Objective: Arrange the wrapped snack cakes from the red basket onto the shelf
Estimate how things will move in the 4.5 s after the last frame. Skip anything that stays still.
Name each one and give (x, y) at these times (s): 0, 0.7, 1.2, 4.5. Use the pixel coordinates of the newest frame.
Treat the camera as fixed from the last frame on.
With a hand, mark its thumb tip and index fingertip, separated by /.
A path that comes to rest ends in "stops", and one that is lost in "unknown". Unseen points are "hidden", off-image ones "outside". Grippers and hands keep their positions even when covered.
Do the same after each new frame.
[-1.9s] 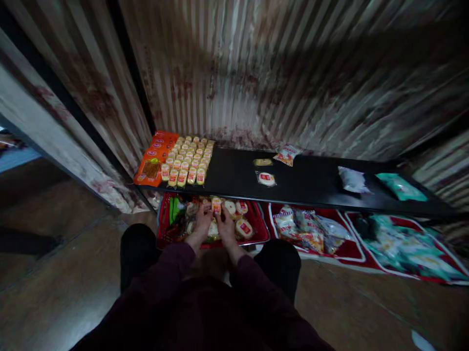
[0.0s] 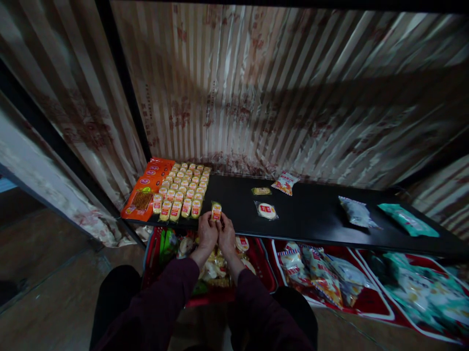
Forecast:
yellow wrapped snack cake with red label: (216, 212) (219, 194) (219, 183) (213, 174)
left hand: (211, 221)/(213, 215) (216, 202)/(217, 198) (218, 189)/(219, 187) (223, 196)/(225, 192)
right hand: (219, 221)/(219, 213) (221, 202)/(221, 196) (220, 191)/(220, 185) (221, 195)/(217, 190)

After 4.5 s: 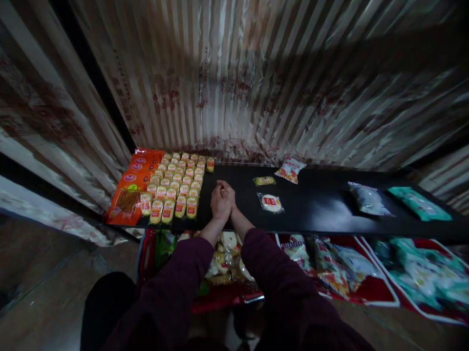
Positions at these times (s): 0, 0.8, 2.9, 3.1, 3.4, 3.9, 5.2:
yellow wrapped snack cake with red label: hidden hidden (201, 240) (202, 244) (203, 249) (203, 259) (210, 261)
left hand: (222, 192)/(224, 187) (215, 267)/(218, 265) (199, 245)/(200, 245) (200, 252)/(200, 250) (201, 258)/(199, 254) (203, 266)/(201, 262) unknown

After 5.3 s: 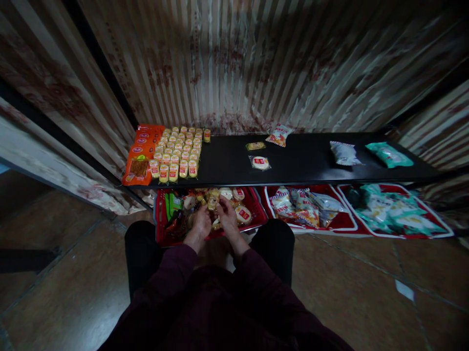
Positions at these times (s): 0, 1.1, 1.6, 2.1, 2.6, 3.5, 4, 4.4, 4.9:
yellow wrapped snack cake with red label: (212, 204) (216, 185) (215, 182) (215, 179) (214, 176) (213, 166) (214, 162) (214, 157) (212, 153)
left hand: (208, 204)/(211, 204) (213, 192)/(214, 192) (215, 189)/(211, 188) (214, 188)/(212, 185) (212, 188)/(212, 182) (212, 173)/(211, 169) (212, 169)/(211, 164) (211, 166)/(211, 159) (212, 163)/(211, 156)
right hand: (218, 205)/(218, 196) (221, 193)/(219, 187) (218, 190)/(218, 183) (216, 187)/(216, 180) (218, 183)/(220, 176) (218, 171)/(216, 168) (217, 168)/(216, 165) (216, 163)/(216, 159) (215, 159)/(215, 155)

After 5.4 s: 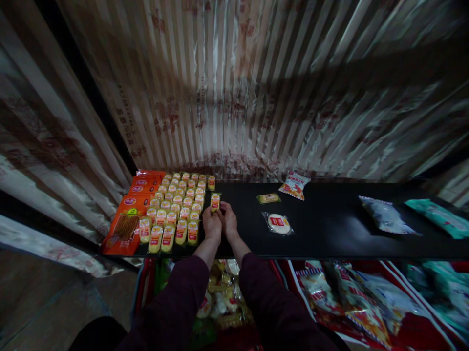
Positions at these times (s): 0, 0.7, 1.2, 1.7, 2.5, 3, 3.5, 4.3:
yellow wrapped snack cake with red label: (215, 203) (213, 193) stops
left hand: (215, 213)/(216, 207) (215, 201)/(213, 196) (216, 197)/(216, 194) unknown
right hand: (217, 210)/(219, 203) (216, 201)/(216, 195) (215, 200)/(214, 194) (216, 198)/(216, 193) (215, 181)/(212, 181) (218, 184)/(218, 182) (220, 192)/(217, 190) (221, 229)/(217, 223)

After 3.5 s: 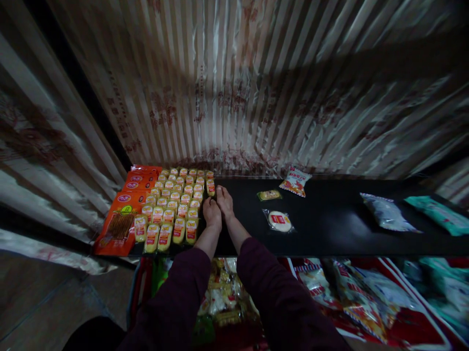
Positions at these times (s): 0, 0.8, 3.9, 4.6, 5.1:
right hand: (219, 189)/(217, 186) (221, 227)/(216, 221) (214, 295)/(214, 293) (219, 290)/(218, 285) (215, 304)/(215, 296)

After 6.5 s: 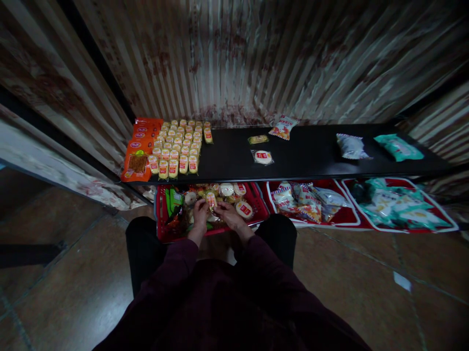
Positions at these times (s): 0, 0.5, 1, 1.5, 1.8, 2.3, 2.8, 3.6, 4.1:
yellow wrapped snack cake with red label: (211, 201) (212, 196) (218, 189) (214, 188) (215, 188) (216, 185) (220, 181) (220, 179) (221, 178)
left hand: (208, 203)/(206, 201) (209, 200)/(207, 195) (215, 196)/(213, 192) (218, 196)/(216, 193) (218, 194)/(216, 192) (218, 191)/(218, 190) unknown
right hand: (213, 208)/(213, 205) (217, 203)/(215, 199) (220, 199)/(218, 195) (223, 197)/(219, 193) (222, 196)/(219, 190) (223, 195)/(219, 189) (227, 191)/(222, 183) (221, 187)/(223, 179) (224, 183)/(222, 180)

